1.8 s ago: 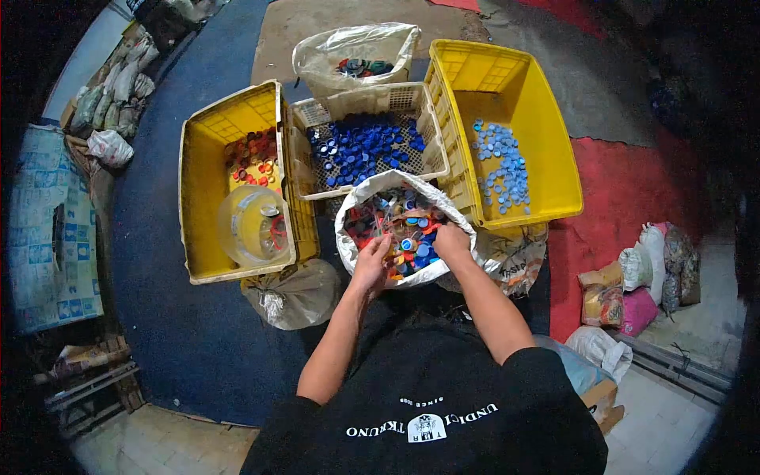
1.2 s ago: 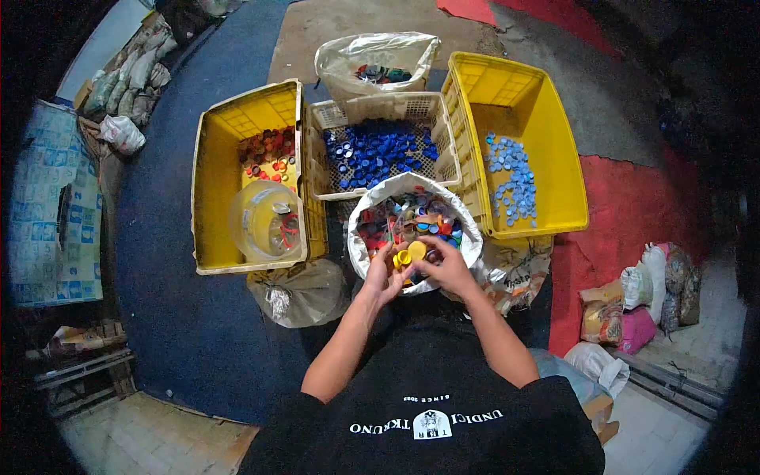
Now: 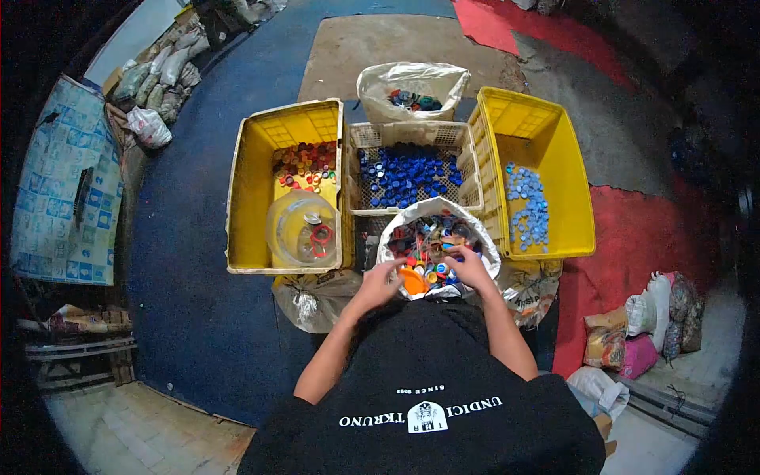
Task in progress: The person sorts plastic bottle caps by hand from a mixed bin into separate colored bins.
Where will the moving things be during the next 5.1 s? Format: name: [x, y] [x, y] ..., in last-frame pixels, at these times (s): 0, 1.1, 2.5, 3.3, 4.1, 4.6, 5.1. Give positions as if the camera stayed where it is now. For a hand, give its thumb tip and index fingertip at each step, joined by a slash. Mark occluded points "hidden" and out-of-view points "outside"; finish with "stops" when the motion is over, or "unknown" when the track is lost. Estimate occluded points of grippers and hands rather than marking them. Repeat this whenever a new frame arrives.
handful of red bottle caps: hidden hidden [366, 281] [430, 266] [314, 162] hidden hidden
left hand: [400, 277]/[405, 260] [402, 291]/[395, 286] [357, 277]/[363, 273] [407, 254]/[417, 255] [269, 171]/[299, 172] [370, 261]/[371, 255] [379, 297]/[390, 297]
right hand: [446, 259]/[450, 251] [425, 270]/[420, 264] [401, 256]/[401, 253] [449, 252]/[439, 249] [346, 139]/[333, 148] [424, 240]/[421, 238] [432, 257]/[432, 256]

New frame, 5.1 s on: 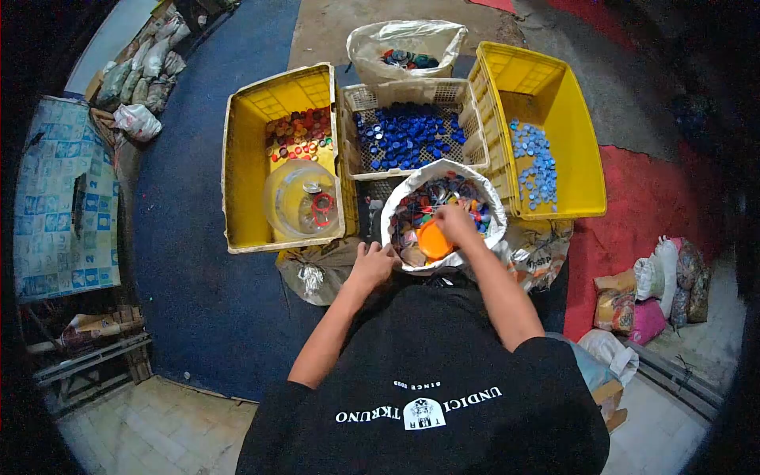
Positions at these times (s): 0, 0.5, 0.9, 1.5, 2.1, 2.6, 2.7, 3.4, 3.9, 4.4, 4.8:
large orange plastic lid: [435, 241] [460, 186] stops
handful of gold bottle caps: hidden hidden hidden hidden hidden [486, 229] [487, 234] [456, 248] [329, 171] hidden hidden
left hand: [386, 265]/[398, 264] [387, 270]/[399, 264] [387, 270]/[399, 267] [396, 270]/[402, 270] [413, 248]/[410, 240] [443, 242]/[445, 231] [453, 238]/[452, 224] [424, 235]/[428, 228] [287, 169]/[298, 161] [354, 229]/[358, 221] [385, 258]/[388, 259]
right hand: [440, 220]/[439, 218] [412, 251]/[407, 240] [446, 214]/[441, 205] [420, 252]/[422, 252] [431, 244]/[433, 233] [491, 229]/[490, 220] [495, 234]/[489, 226] [469, 236]/[454, 237] [332, 150]/[324, 155] [442, 206]/[437, 205] [409, 238]/[409, 221]

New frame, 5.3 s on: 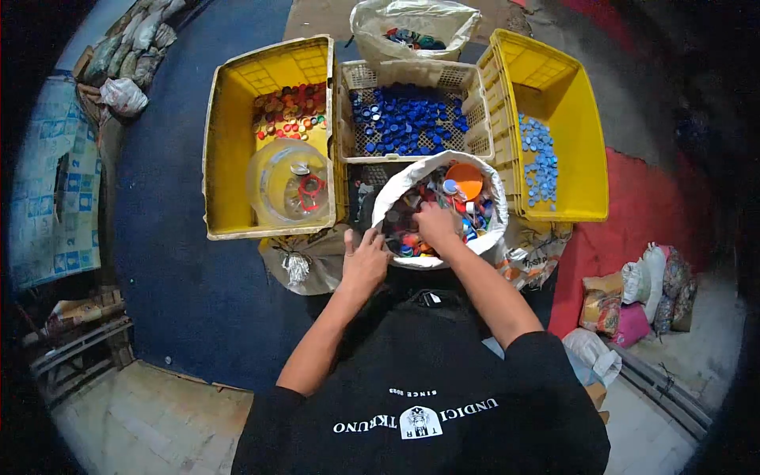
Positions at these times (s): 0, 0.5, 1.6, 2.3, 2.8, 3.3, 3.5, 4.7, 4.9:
light blue bottle caps: hidden hidden hidden hidden hidden [437, 223] [439, 227] [460, 244] [526, 215]
left hand: [381, 261]/[387, 259] [383, 257]/[390, 258] [379, 255]/[388, 254] [407, 242]/[407, 238] [395, 227]/[392, 228] [394, 226]/[394, 214] [402, 222]/[401, 213] [442, 223]/[447, 226] [512, 197]/[513, 202]
right hand: [422, 222]/[423, 223] [435, 225]/[437, 204] [430, 222]/[423, 213] [457, 226]/[459, 211] [428, 224]/[432, 216] [431, 226]/[436, 219] [444, 218]/[446, 213] [474, 223]/[458, 225] [547, 206]/[535, 206]

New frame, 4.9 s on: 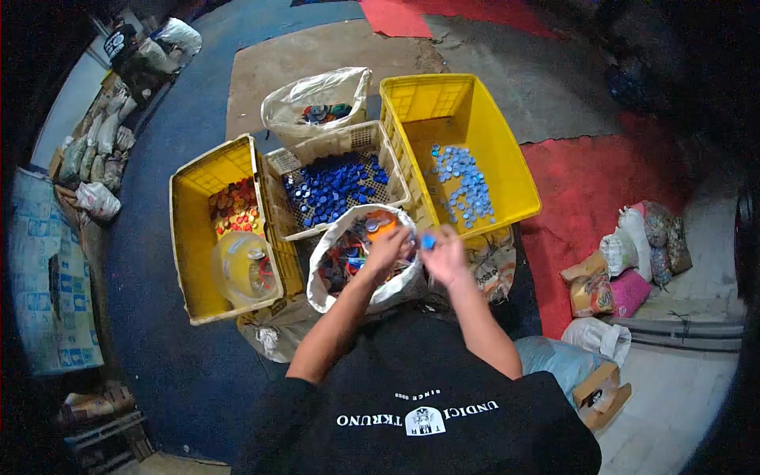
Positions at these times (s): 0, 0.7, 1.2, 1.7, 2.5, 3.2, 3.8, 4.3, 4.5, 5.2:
handful of dark blue bottle caps: hidden hidden hidden hidden hidden [370, 276] [376, 278] [380, 280] [390, 275] [401, 281]
left hand: [408, 231]/[414, 234] [379, 310]/[368, 293] [373, 330]/[377, 309] [337, 289]/[336, 283] [345, 300]/[345, 299] [354, 283]/[346, 279] [358, 284]/[349, 271] [349, 274]/[345, 263] [346, 274]/[343, 267] [349, 253]/[346, 252]
right hand: [445, 226]/[433, 231] [394, 244]/[391, 247] [353, 265]/[349, 256] [366, 274]/[362, 264] [376, 274]/[375, 268] [373, 265]/[363, 269] [367, 274]/[358, 276] [376, 270]/[370, 278] [387, 261]/[378, 267] [406, 268]/[394, 265]

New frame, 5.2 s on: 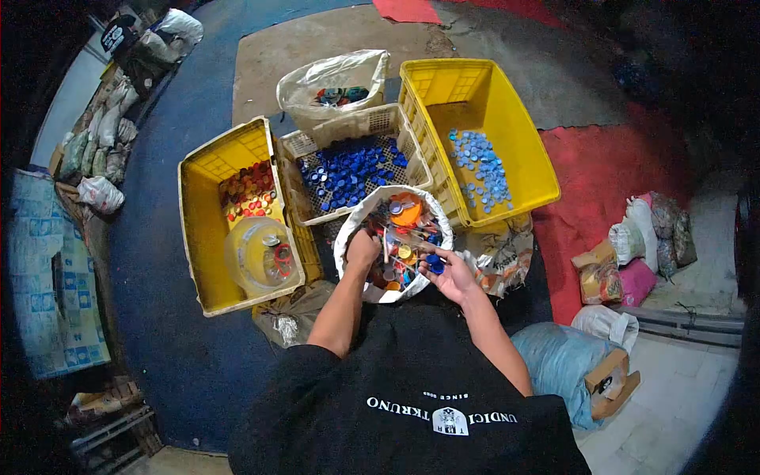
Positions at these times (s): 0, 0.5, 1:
handful of dark blue bottle caps: [435, 264] [438, 266] [406, 270]
left hand: [375, 236]/[371, 235] [379, 232]/[376, 233] [374, 263]/[387, 256]
right hand: [440, 250]/[427, 248] [442, 251]/[429, 251] [418, 251]/[408, 258]

